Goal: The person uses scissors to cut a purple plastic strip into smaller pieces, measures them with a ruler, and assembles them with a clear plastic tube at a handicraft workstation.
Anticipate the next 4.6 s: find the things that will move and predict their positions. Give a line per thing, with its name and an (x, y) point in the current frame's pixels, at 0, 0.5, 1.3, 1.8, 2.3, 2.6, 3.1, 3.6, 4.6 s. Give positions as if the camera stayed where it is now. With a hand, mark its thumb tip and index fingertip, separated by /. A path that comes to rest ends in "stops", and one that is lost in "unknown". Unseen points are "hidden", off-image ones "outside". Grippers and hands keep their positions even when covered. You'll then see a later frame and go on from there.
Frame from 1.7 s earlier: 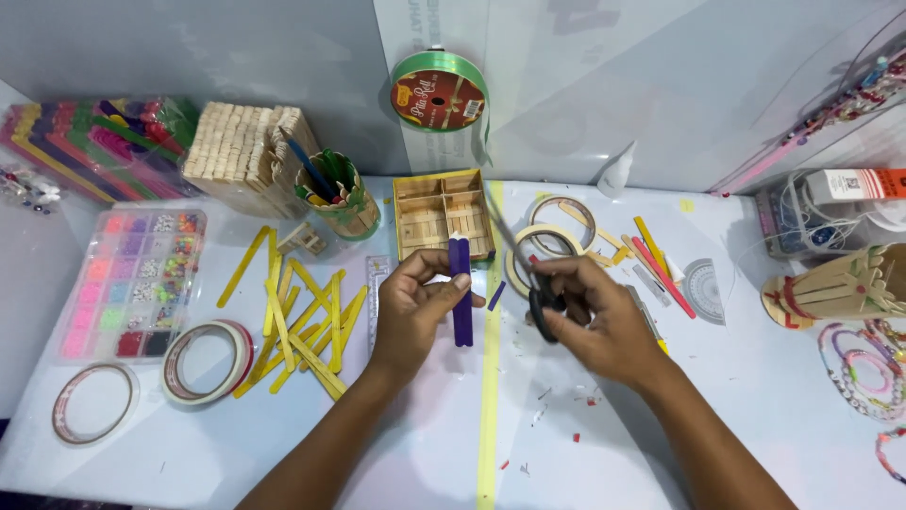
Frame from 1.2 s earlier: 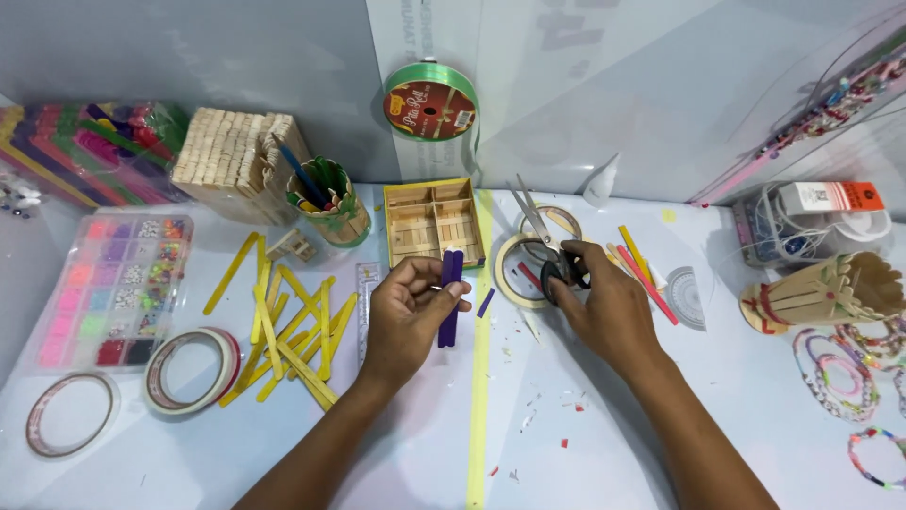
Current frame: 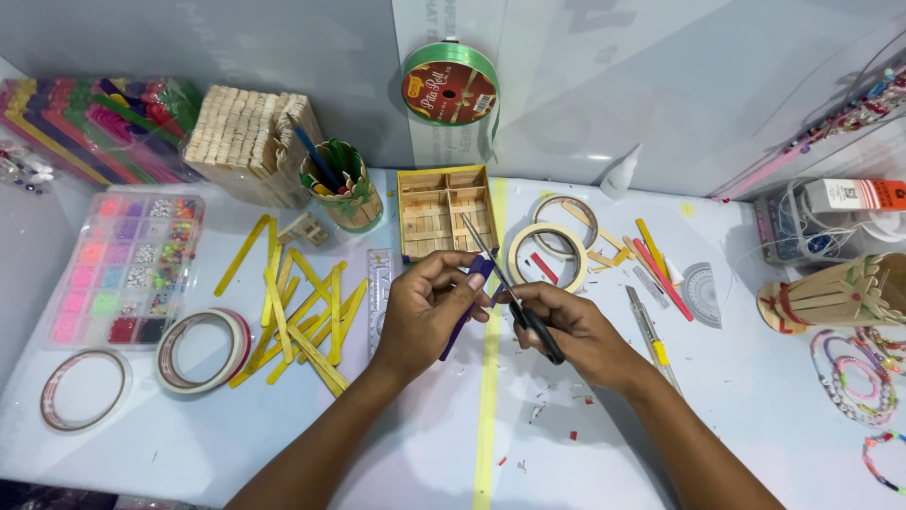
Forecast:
black-handled scissors: (514, 302) (513, 301) (522, 300) (523, 302) (526, 306) (527, 307) (527, 261) (525, 285) (586, 242)
joined purple craft sticks: (464, 307) (463, 311) (461, 315) (455, 318) (452, 319) (454, 321) (445, 272) (453, 290) (426, 269)
left hand: (480, 278)/(484, 265) (479, 279)/(483, 266) (481, 286)/(488, 275) (480, 289)/(484, 278) (478, 292)/(485, 279) (479, 293)/(485, 282) (462, 275)/(467, 274) (494, 298)/(487, 275) (462, 261)/(465, 262)
right hand: (527, 328)/(502, 294) (528, 330)/(501, 294) (543, 335)/(512, 300) (547, 342)/(515, 304) (547, 341)/(518, 304) (548, 342)/(519, 306) (538, 306)/(548, 255) (543, 306)/(538, 253) (597, 285)/(600, 249)

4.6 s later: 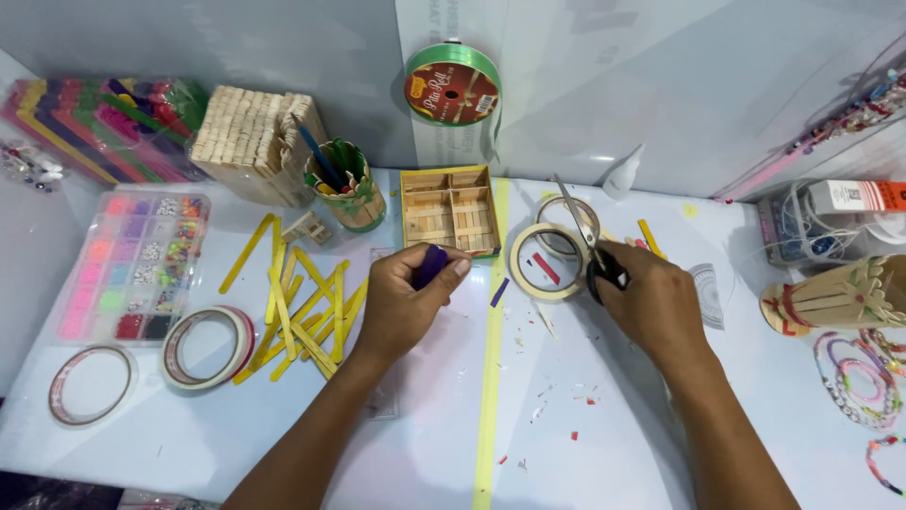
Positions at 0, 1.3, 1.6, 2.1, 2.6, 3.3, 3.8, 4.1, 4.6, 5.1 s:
joined purple craft sticks: (429, 268) (463, 294) (456, 293) (461, 295) (479, 298) (478, 287) (483, 290) (483, 299) (471, 280) (445, 275)
yellow utility knife: (648, 313) (648, 313) (648, 313) (648, 313) (648, 313) (648, 313) (648, 313) (648, 313) (657, 352) (662, 376)
left hand: (464, 260)/(468, 261) (509, 309)/(508, 273) (479, 277)/(486, 252) (462, 263)/(490, 260) (467, 262)/(491, 244) (481, 275)/(478, 256) (486, 281)/(478, 272) (471, 269)/(468, 268) (462, 262)/(464, 259) (441, 256)/(458, 243)
right hand: (600, 285)/(602, 249) (559, 305)/(552, 298) (565, 317)/(557, 314) (562, 330)/(554, 322) (508, 329)/(501, 311) (516, 310)/(512, 311) (504, 325)/(503, 310) (497, 327)/(498, 333) (543, 321)/(545, 310) (632, 327)/(649, 336)

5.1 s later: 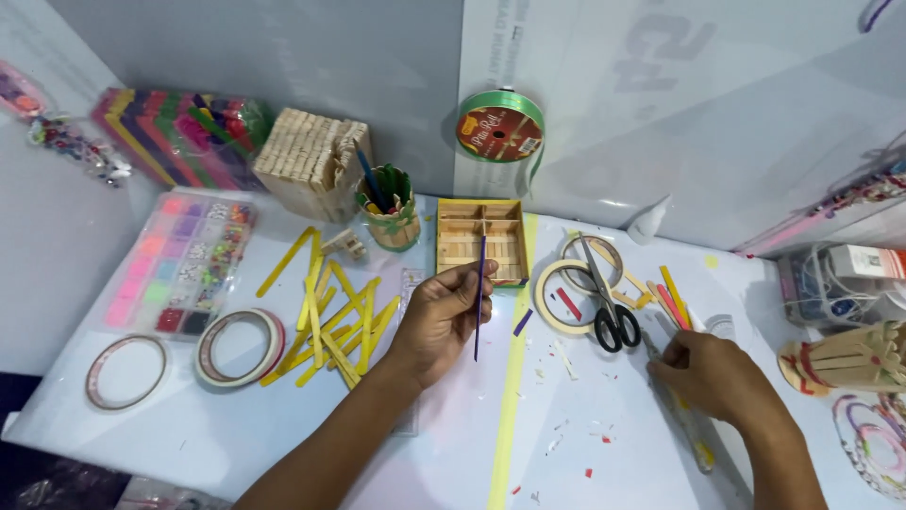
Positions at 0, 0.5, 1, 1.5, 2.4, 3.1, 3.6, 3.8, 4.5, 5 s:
joined purple craft sticks: (480, 297) (479, 301) (502, 313) (501, 320) (501, 322) (504, 326) stops
yellow utility knife: (685, 415) (668, 353) (624, 334) (554, 304) (564, 297) (566, 302) (568, 298) (574, 294) stops
left hand: (479, 279)/(494, 269) (482, 281)/(502, 271) (495, 287)/(504, 280) (499, 294)/(513, 285) (505, 296)/(521, 287) (510, 299)/(526, 282) stops
right hand: (654, 367)/(670, 378) (675, 331)/(662, 329) (548, 315)/(534, 292) (534, 315)/(529, 292) (538, 309)/(533, 289) (535, 318)/(531, 294) (536, 315)/(534, 292) (541, 308)/(536, 287) stops

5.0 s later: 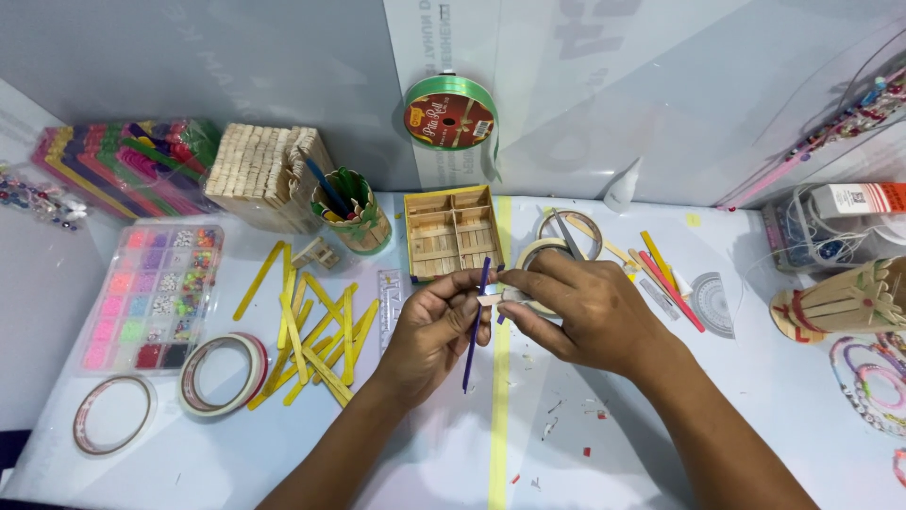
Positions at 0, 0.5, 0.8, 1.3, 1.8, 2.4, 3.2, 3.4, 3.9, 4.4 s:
yellow utility knife: (511, 296) (509, 297) (510, 297) (506, 302) (505, 302) (504, 302) (505, 302) (505, 299) (503, 308) (541, 293)
left hand: (476, 300)/(495, 275) (477, 299)/(496, 273) (475, 297)/(497, 273) (473, 295)/(490, 285) (472, 295)/(488, 286) (473, 292)/(490, 284) (473, 294)/(490, 285) (472, 293)/(489, 285) (470, 292)/(486, 284) (479, 295)/(480, 287)
right hand: (503, 301)/(501, 277) (501, 302)/(499, 278) (502, 302)/(500, 278) (500, 309)/(496, 284) (499, 307)/(498, 284) (499, 309)/(497, 284) (498, 307)/(497, 283) (501, 306)/(497, 283) (498, 314)/(493, 293) (496, 304)/(497, 301)

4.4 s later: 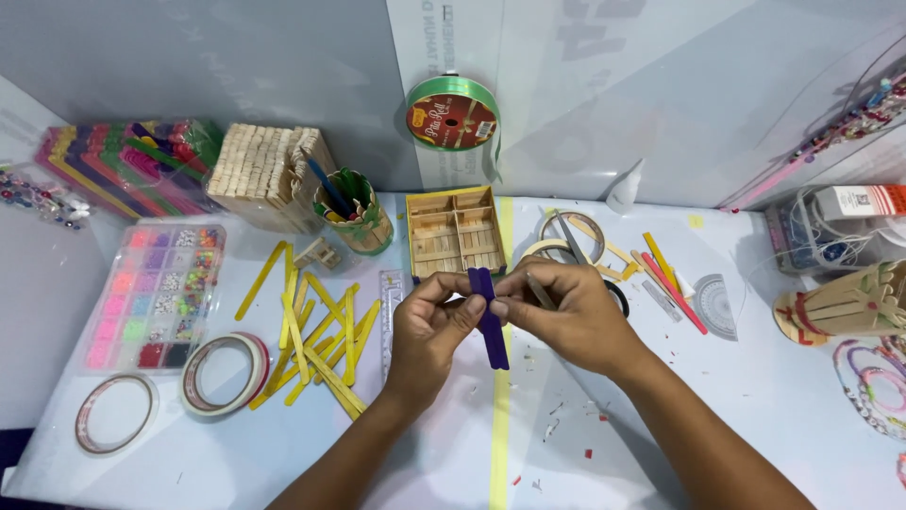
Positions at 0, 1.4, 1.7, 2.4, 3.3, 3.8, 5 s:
joined purple craft sticks: (488, 319) (479, 329) (478, 334) (474, 338) (498, 322) (486, 317) (479, 327)
yellow utility knife: (542, 295) (510, 302) (509, 302) (509, 302) (544, 293) (538, 280) (551, 281)
right hand: (497, 306)/(498, 302) (495, 311)/(498, 296) (494, 311)/(497, 297) (493, 307)/(500, 295) (502, 300)/(496, 291) (502, 286)/(488, 290) (517, 294)/(515, 291)

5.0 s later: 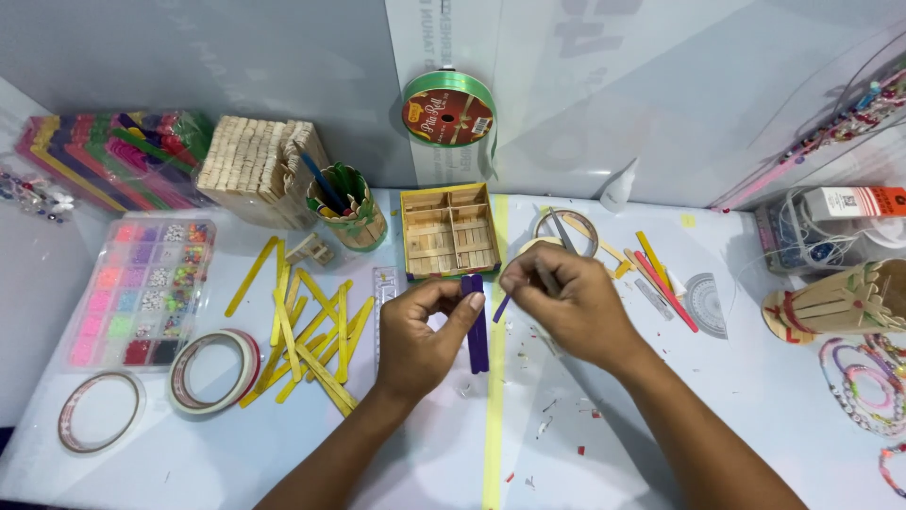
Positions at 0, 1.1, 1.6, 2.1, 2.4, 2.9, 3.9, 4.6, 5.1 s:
joined purple craft sticks: (476, 323) (460, 281) (452, 289) (445, 281) (456, 283) (528, 282) (482, 337) (528, 288) (526, 276)
yellow utility knife: (548, 278) (540, 284) (532, 294) (524, 299) (544, 287) (601, 243) (551, 274) (603, 254) (576, 264)
left hand: (475, 295)/(477, 296) (441, 269)/(435, 268) (429, 260)/(435, 277) (460, 277)/(459, 304) (417, 253)/(428, 272) (506, 327)/(501, 329) (493, 306)/(493, 314) (516, 332)/(514, 334) (514, 327)/(511, 329)
right hand: (514, 290)/(512, 288) (503, 310)/(499, 302) (498, 317)/(495, 316) (491, 316)/(487, 318) (510, 305)/(504, 308) (548, 256)/(554, 257) (507, 285)/(505, 297) (548, 250)/(552, 255) (520, 267)/(531, 276)

